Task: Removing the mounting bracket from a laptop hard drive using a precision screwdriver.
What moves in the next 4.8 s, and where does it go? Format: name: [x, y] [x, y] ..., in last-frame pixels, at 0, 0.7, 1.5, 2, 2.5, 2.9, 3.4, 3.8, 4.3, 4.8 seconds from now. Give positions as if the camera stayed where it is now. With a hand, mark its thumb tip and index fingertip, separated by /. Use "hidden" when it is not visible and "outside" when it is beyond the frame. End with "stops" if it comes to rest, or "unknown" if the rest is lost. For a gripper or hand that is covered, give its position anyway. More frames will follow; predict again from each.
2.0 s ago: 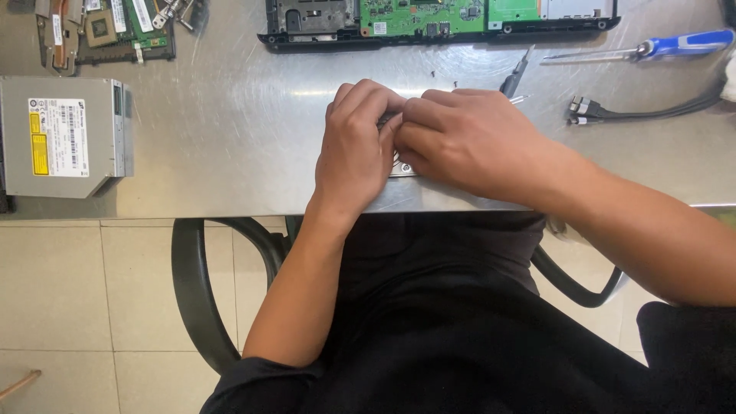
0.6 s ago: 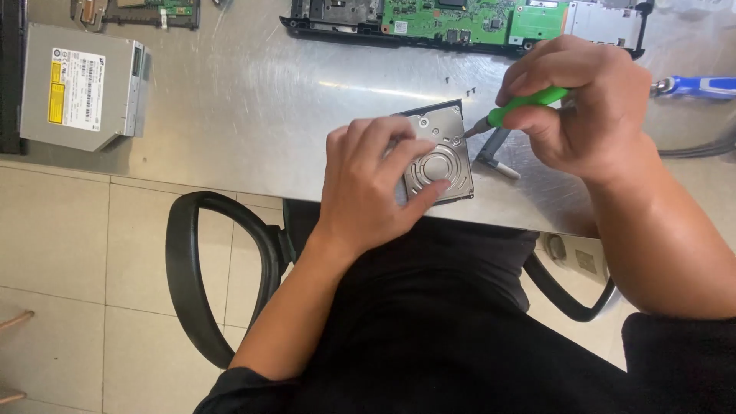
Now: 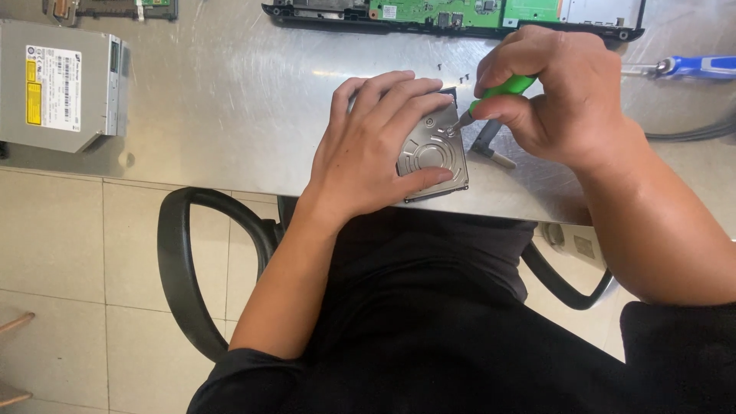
green precision screwdriver: [499, 94] [496, 119] [487, 106] [490, 106] [474, 110] [471, 111] [488, 94] [491, 86] [493, 92] [515, 66]
left hand: [456, 175]/[444, 101] [459, 177]/[446, 98] [470, 114]/[484, 89] [478, 124]/[473, 112] [471, 133]/[449, 113] [468, 121]/[457, 102] [468, 117]/[476, 97] [464, 110]/[472, 98] [432, 111]/[458, 68] [435, 131]/[448, 121]
right hand: [476, 113]/[489, 78] [484, 135]/[483, 75] [496, 111]/[485, 84] [506, 113]/[499, 77] [462, 143]/[456, 96] [472, 122]/[467, 92] [515, 87]/[502, 54] [494, 91]/[500, 34] [480, 104]/[489, 48] [508, 74]/[535, 1]

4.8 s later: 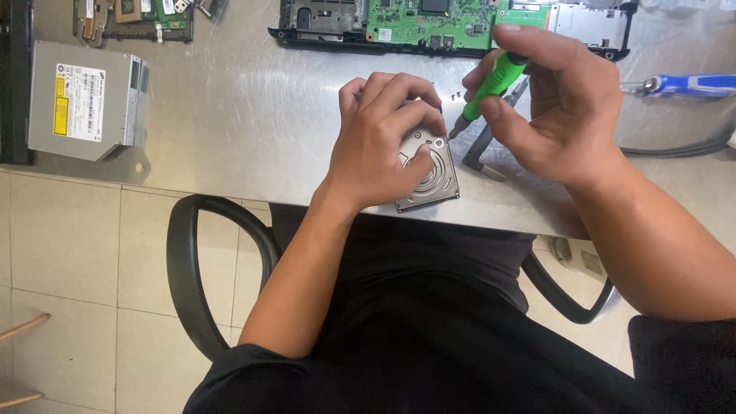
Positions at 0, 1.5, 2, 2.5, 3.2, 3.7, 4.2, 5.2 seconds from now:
green precision screwdriver: [489, 91] [536, 73] [544, 66] [551, 59] [542, 21] [513, 39] [515, 38] [528, 40]
left hand: [422, 148]/[434, 139] [430, 125]/[426, 127] [453, 111]/[440, 121] [433, 103]/[426, 106] [426, 118]/[423, 73] [447, 112]/[438, 60] [455, 104]/[446, 58] [423, 106]/[439, 77]
right hand: [484, 98]/[503, 33] [527, 81]/[563, 6] [536, 73]/[573, 6] [545, 69]/outside [533, 17]/outside [503, 42]/[543, 10] [505, 40]/[540, 12] [524, 35]/[578, 3]

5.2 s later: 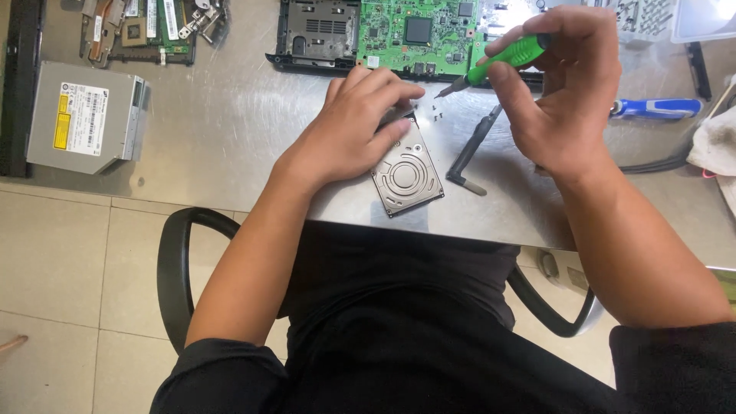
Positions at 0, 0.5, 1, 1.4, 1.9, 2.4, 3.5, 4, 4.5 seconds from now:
green precision screwdriver: [497, 63] [456, 86] [450, 89] [443, 94] [421, 81] [419, 89] [428, 88] [436, 85] [430, 87]
left hand: [408, 123]/[422, 96] [398, 123]/[414, 112] [396, 123]/[412, 112] [395, 125]/[413, 111] [396, 123]/[411, 113] [417, 108]/[418, 99] [405, 105]/[420, 93] [417, 109]/[427, 99] [425, 114]/[415, 105]
right hand: [494, 59]/[537, 33] [448, 93]/[478, 56] [446, 92]/[473, 59] [440, 99]/[463, 64] [427, 77]/[410, 48] [412, 104]/[402, 63] [415, 83]/[412, 60] [451, 81]/[424, 49] [414, 111]/[409, 55]

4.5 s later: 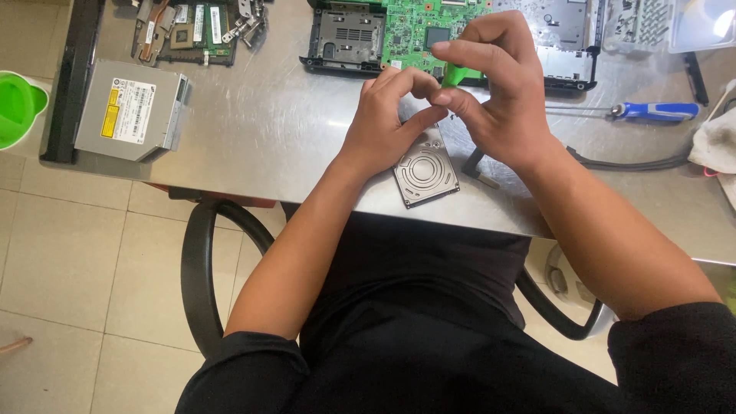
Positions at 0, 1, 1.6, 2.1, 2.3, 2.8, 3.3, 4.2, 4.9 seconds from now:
green precision screwdriver: [453, 78] [460, 74] [459, 67] [461, 68] [492, 49] [518, 38] [518, 43] [529, 20] [498, 59]
left hand: [447, 106]/[437, 100] [442, 100]/[444, 96] [414, 126]/[431, 114] [418, 126]/[429, 111] [429, 118]/[432, 117] [430, 92]/[427, 118] [425, 94]/[420, 109] [416, 166]/[414, 88] [402, 168]/[404, 108]
right hand: [441, 95]/[438, 47] [445, 86]/[448, 42] [458, 78]/[469, 25] [457, 79]/[473, 28] [488, 56]/[510, 8] [518, 41]/outside [514, 50]/[492, 15] [516, 35]/outside [499, 53]/[520, 43]

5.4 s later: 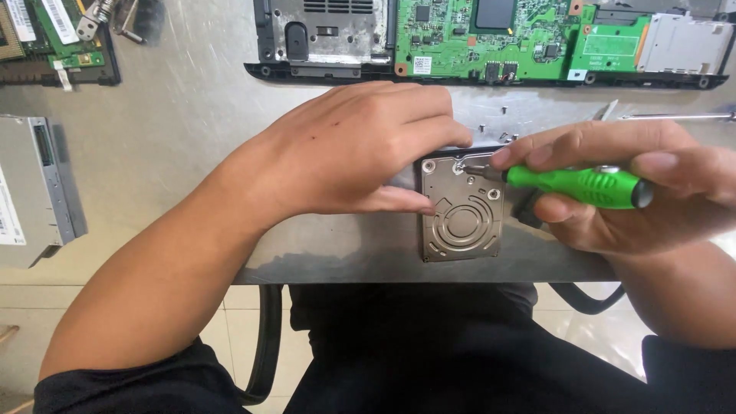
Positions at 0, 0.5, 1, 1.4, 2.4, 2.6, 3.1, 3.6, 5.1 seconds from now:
green precision screwdriver: [558, 182] [517, 206] [503, 195] [506, 198] [506, 196] [530, 179] [516, 186] [542, 174] [732, 101]
left hand: [424, 211]/[455, 140] [427, 217]/[457, 149] [475, 197]/[498, 156] [501, 206]/[504, 169] [505, 204]/[486, 174] [487, 177]/[499, 158] [486, 180]/[482, 167] [442, 216]/[480, 147] [456, 126]/[440, 182]
right hand: [589, 196]/[536, 172] [514, 221]/[532, 203] [523, 208]/[539, 187] [511, 240]/[525, 210] [509, 254]/[530, 208] [564, 208]/[607, 157] [541, 266]/[531, 202] [544, 182]/[607, 137] [731, 113]/outside

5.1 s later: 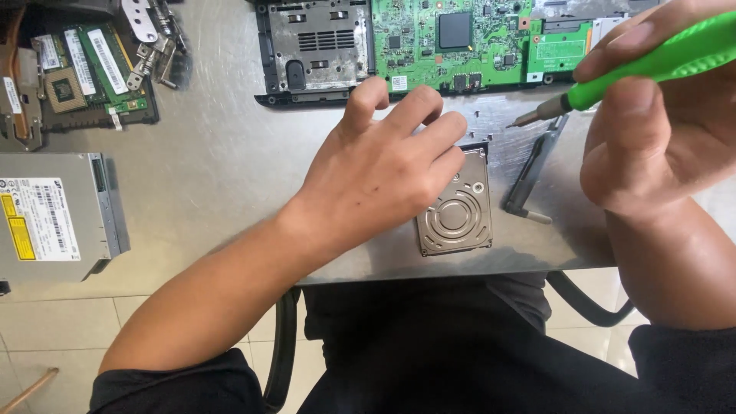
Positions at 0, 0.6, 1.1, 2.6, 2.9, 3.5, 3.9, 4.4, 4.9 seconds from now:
silver laptop hard drive: [453, 199] [459, 208] [459, 212] [450, 209] [450, 207] [454, 220] stops
green precision screwdriver: [638, 72] [657, 79] [675, 104] [649, 110] [648, 123] [664, 125] [716, 116] [709, 141] [695, 118]
left hand: [427, 123]/[420, 172] [435, 151]/[427, 187] [448, 145]/[424, 169] [405, 153]/[413, 169] [400, 160]/[415, 174] [437, 175]/[425, 183] [423, 153]/[422, 171] [401, 169]/[418, 183] [439, 179]/[426, 183]
right hand: [635, 81]/[641, 52] [644, 84]/outside [656, 99]/[735, 50] [643, 94]/outside [640, 107]/[731, 38] [659, 114]/outside [699, 108]/outside [698, 134]/outside [682, 111]/outside

